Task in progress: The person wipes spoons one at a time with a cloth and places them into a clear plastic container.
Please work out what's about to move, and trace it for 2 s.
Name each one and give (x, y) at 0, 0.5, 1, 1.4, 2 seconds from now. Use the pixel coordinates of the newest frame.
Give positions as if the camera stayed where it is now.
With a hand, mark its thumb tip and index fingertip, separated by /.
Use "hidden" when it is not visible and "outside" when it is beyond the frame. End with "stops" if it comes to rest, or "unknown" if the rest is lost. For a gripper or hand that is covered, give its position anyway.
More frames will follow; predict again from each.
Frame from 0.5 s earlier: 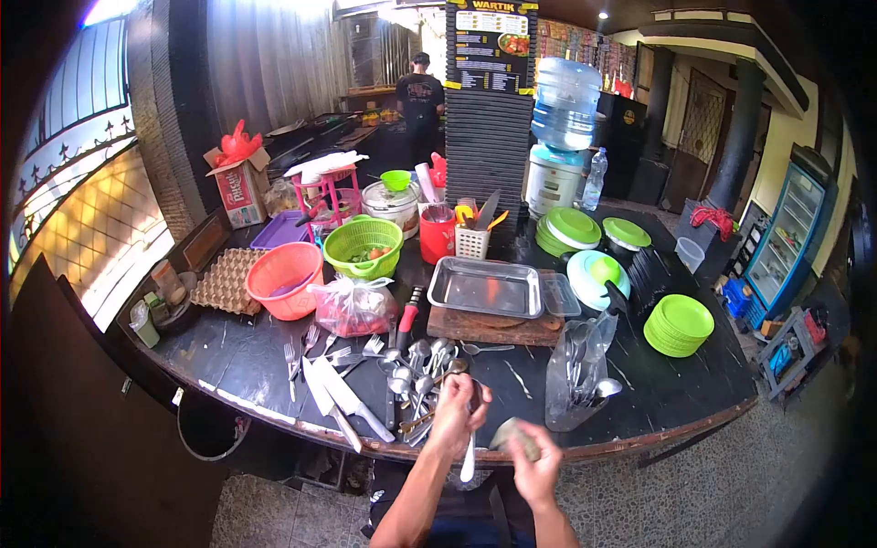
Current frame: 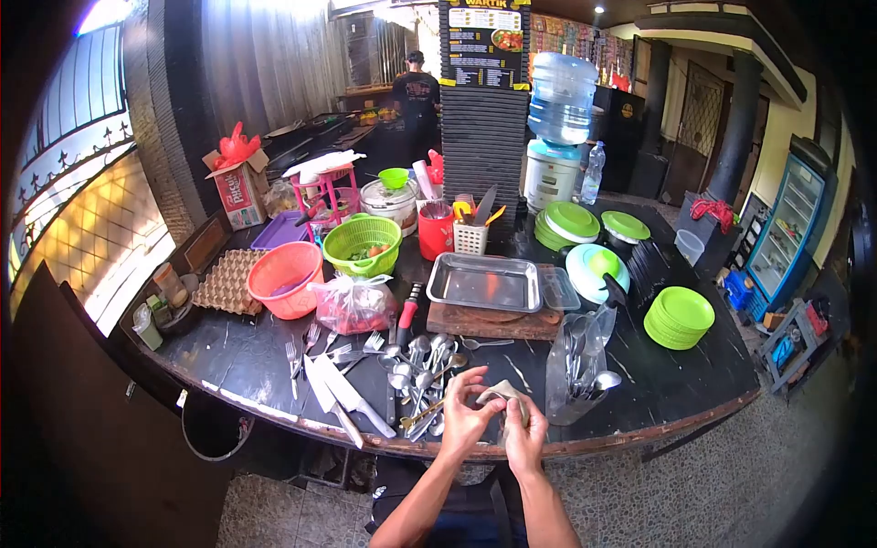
metal spoon: (473, 420) (475, 414) (511, 341) (591, 359) hidden
small beige cloth: (506, 399) (491, 424) (515, 401) (521, 407) (511, 403)
left hand: (504, 403)/(486, 371) (474, 382)/(475, 381) (487, 330)/(491, 329) (588, 348)/(598, 344) (460, 362)/(457, 353)
right hand: (511, 400)/(503, 391) (479, 429)/(481, 420) (516, 394)/(520, 392) stops

